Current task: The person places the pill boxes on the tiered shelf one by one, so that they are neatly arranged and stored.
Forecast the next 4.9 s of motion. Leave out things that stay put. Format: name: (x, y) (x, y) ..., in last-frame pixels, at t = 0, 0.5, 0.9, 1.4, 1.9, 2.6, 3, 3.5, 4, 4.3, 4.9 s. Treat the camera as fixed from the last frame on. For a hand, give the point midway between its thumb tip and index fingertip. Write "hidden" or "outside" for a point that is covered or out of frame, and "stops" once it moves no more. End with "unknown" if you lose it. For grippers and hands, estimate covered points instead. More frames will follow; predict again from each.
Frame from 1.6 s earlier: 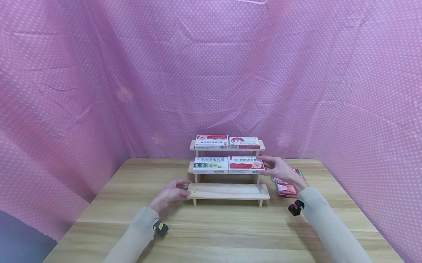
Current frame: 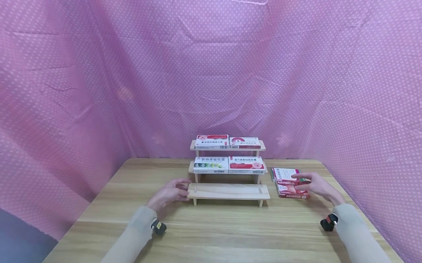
red pill box: (292, 189) (292, 189) (292, 191) (290, 189) (288, 187) (276, 192) (267, 194) (258, 193) (251, 193) (248, 192) (240, 194)
right hand: (290, 182) (292, 191) (293, 195) (293, 191) (294, 189) (283, 193) (273, 194) (265, 193) (258, 191) (255, 191) (246, 192)

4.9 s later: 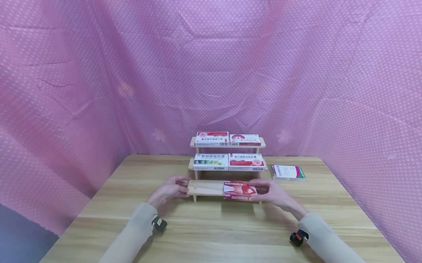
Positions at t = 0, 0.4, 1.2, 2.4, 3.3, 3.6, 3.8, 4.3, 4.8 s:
red pill box: (240, 191) (232, 189) (216, 187) (208, 186) stops
right hand: (246, 190) (238, 189) (222, 186) (214, 187) (223, 186) (229, 184) (235, 185) (252, 185) (264, 186)

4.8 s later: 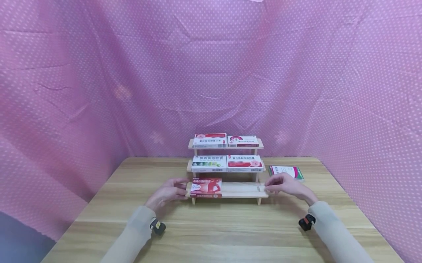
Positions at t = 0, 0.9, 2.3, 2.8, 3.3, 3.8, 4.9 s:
white, magenta and green pill box: (286, 172) (286, 173) (285, 179) (283, 179) (285, 182) (279, 187) (254, 185)
right hand: (263, 187) (283, 174) (289, 184) (288, 185) (292, 187) (288, 191) (264, 188)

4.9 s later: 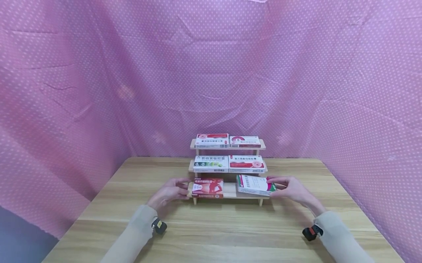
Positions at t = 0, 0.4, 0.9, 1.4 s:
white, magenta and green pill box: (256, 186) (249, 186) (247, 188) (246, 189)
right hand: (266, 189) (257, 189) (254, 191) (254, 191)

